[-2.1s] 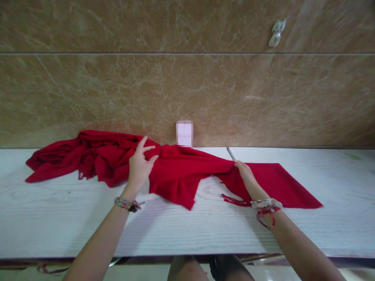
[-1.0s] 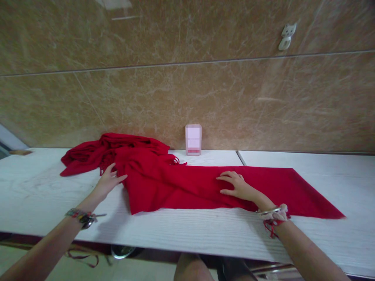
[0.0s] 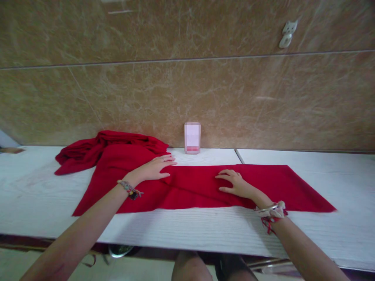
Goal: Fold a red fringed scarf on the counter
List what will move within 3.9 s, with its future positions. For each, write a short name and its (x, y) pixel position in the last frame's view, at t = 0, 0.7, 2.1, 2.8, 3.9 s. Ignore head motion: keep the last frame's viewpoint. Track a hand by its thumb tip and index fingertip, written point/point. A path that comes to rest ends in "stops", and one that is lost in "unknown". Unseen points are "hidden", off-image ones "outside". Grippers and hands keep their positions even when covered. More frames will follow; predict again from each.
red fringed scarf: (190, 186) (190, 188) (189, 186) (180, 188) (179, 188)
left hand: (168, 173)/(176, 165) (183, 174)/(185, 176) (180, 207)/(185, 212) (201, 194)/(196, 177) (202, 190)/(194, 172)
right hand: (218, 189)/(213, 179) (223, 195)/(216, 192) (225, 203)/(224, 203) (213, 205)/(208, 181) (203, 183)/(203, 170)

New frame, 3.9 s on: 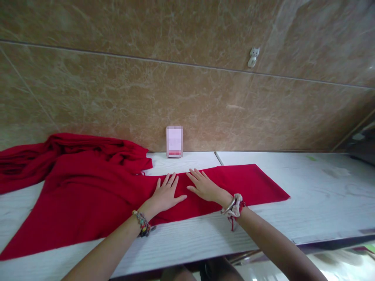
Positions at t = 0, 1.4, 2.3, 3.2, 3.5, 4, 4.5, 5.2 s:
red fringed scarf: (161, 197) (163, 197) (164, 196) (164, 198) (164, 198) (164, 197) (168, 194) (179, 191)
right hand: (186, 189)/(186, 175) (229, 177)/(223, 169) (251, 184)/(244, 177) (190, 189)/(187, 178) (205, 180)/(201, 172) (205, 182)/(202, 172) (223, 177)/(218, 169) (195, 198)/(190, 185)

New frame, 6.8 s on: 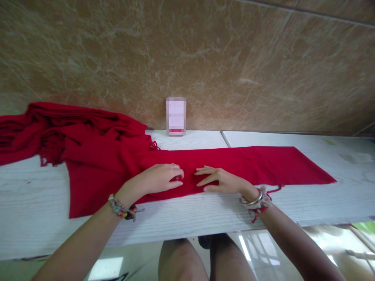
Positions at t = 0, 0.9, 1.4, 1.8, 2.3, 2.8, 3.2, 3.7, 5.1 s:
left hand: (181, 184)/(181, 182) (184, 173)/(181, 157) (184, 173)/(178, 157) (184, 176)/(178, 157) (189, 188)/(188, 166) (200, 175)/(195, 156) (201, 164)/(196, 153) (200, 163)/(193, 151) (200, 162)/(193, 152)
right hand: (203, 191)/(195, 188) (201, 179)/(197, 164) (211, 165)/(211, 151) (206, 172)/(204, 158) (206, 172)/(202, 159) (208, 170)/(205, 158) (212, 165)/(211, 155) (209, 161)/(206, 151) unknown

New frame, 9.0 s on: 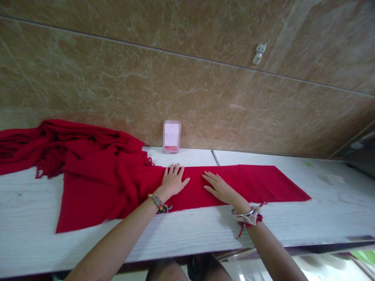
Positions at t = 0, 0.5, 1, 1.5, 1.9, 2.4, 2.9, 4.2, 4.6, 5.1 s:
red fringed scarf: (176, 188) (176, 189) (175, 189) (176, 192) (179, 193) (178, 193) (178, 193) (226, 192) (203, 190) (169, 195)
left hand: (188, 178)/(183, 168) (188, 178)/(183, 168) (184, 177)/(184, 168) (176, 181)/(177, 171) (175, 182)/(177, 172) (177, 175)/(177, 174) (184, 169)/(185, 167) (266, 182)/(263, 172) (235, 183)/(238, 176) (216, 171)/(214, 167)
right hand: (203, 187)/(200, 176) (203, 190)/(198, 180) (214, 178)/(215, 168) (231, 185)/(230, 176) (224, 187)/(222, 176) (179, 211)/(174, 208) (189, 207)/(186, 207) (307, 202)/(293, 195) (279, 206)/(265, 190) (233, 206)/(220, 192)

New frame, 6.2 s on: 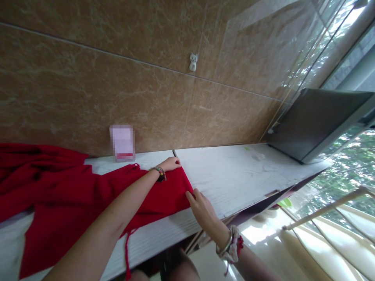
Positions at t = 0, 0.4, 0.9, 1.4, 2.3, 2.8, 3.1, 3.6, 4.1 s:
red fringed scarf: (120, 203) (121, 202) (119, 204) (122, 203) (121, 200) (139, 184) stops
left hand: (180, 166)/(179, 167) (179, 167)/(179, 168) (181, 166)/(180, 167) (179, 171)/(179, 165) (154, 187)/(155, 176) (138, 190)/(143, 181) (130, 195)/(135, 193) (138, 203)/(142, 200) (98, 171)/(97, 166)
right hand: (192, 201)/(186, 197) (192, 199)/(187, 198) (194, 201)/(188, 199) (185, 182)/(181, 174) (169, 177)/(168, 169) (174, 167)/(174, 161) (174, 167)/(174, 161) (162, 178)/(157, 172) (160, 184)/(157, 173)

